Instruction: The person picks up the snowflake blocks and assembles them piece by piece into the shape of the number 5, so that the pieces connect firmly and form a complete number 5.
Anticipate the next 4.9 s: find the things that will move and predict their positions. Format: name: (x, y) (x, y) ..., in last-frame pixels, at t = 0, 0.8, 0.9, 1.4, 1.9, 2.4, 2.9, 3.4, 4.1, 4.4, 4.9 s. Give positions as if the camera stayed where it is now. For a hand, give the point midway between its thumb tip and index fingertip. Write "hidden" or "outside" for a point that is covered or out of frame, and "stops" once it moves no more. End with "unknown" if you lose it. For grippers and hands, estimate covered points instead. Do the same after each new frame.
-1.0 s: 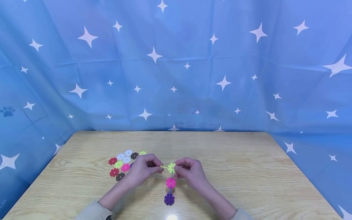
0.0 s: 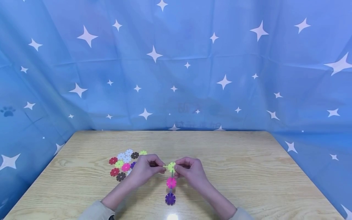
yellow snowflake block: (144, 153) (144, 153) (144, 153) (144, 153) (144, 153) (144, 153) (144, 154) (144, 158) (150, 162) (156, 166) (161, 170)
left hand: (169, 169) (171, 168) (171, 168) (171, 168) (152, 159) (148, 153) (148, 154) (150, 160) (155, 160) (160, 164) (166, 166)

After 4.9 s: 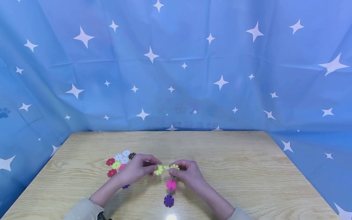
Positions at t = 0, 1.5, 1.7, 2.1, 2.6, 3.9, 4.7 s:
multicolored snowflake block chain: (172, 185) (171, 190) (171, 190) (172, 191) (171, 194) stops
yellow snowflake block: (166, 167) (166, 172) (165, 172) (166, 173) (165, 175) (168, 176) (173, 176)
yellow snowflake block: (158, 170) (160, 172) (159, 173) (160, 174) (158, 176) (162, 172) (167, 171)
left hand: (163, 167) (164, 169) (164, 170) (165, 172) (165, 173) (164, 170) (155, 165)
right hand: (173, 169) (172, 173) (172, 173) (172, 175) (171, 177) (171, 169) (173, 168)

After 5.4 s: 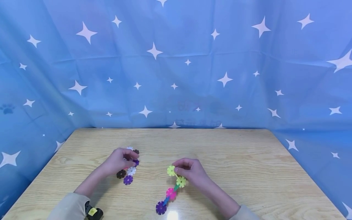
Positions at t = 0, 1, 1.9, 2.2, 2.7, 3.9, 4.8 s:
purple snowflake block: (136, 163) (135, 162) (154, 165) (161, 165) (164, 166) (165, 172) (166, 170)
left hand: (141, 162) (141, 164) (158, 163) (164, 164) (167, 164) (168, 172) (168, 172)

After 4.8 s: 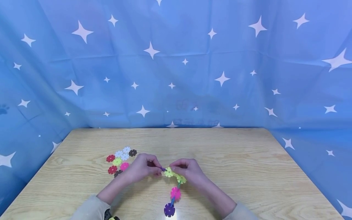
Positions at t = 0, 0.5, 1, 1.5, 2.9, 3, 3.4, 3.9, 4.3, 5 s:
multicolored snowflake block chain: (175, 194) (180, 189) (181, 192) (181, 193) stops
brown snowflake block: (133, 153) (133, 153) (133, 153) hidden (134, 155) (135, 156) (142, 160) (151, 167) (156, 170) (158, 173)
left hand: (166, 171) (166, 170) (167, 171) (147, 157) (142, 158) (143, 160) (148, 159) (157, 166) (160, 169) (164, 171)
right hand: (174, 167) (172, 167) (171, 171) (171, 172) stops

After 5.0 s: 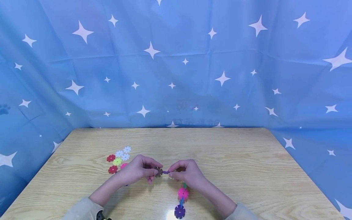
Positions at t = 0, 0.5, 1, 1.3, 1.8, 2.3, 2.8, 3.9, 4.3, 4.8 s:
multicolored snowflake block chain: (183, 194) (183, 195) (183, 195) (182, 195) (182, 196) (180, 195) (169, 205) (158, 201) (156, 202) (155, 202)
yellow snowflake block: hidden hidden hidden hidden hidden hidden (176, 186) (173, 191) (171, 193) (171, 193)
brown snowflake block: (158, 172) (159, 173) (158, 174) (159, 172) (159, 174) (159, 169) (163, 169) (171, 167) stops
left hand: (164, 171) (162, 172) (163, 173) (163, 171) (163, 172) (164, 168) (165, 168) (137, 170) (137, 172) (142, 168)
right hand: (172, 175) (172, 176) (172, 177) (173, 175) (171, 176) (172, 173) (172, 170) (176, 167) stops

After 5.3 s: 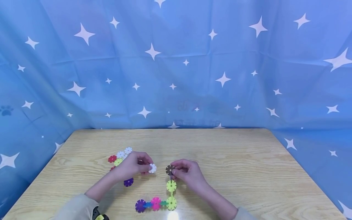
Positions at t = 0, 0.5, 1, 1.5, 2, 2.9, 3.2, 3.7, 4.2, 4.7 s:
white snowflake block: (152, 168) (161, 169) (161, 170) (161, 170) (162, 170) (164, 168) stops
left hand: (156, 168) (164, 169) (165, 171) (165, 173) (165, 172) (167, 171) (168, 171) (167, 171) (166, 170) (154, 167)

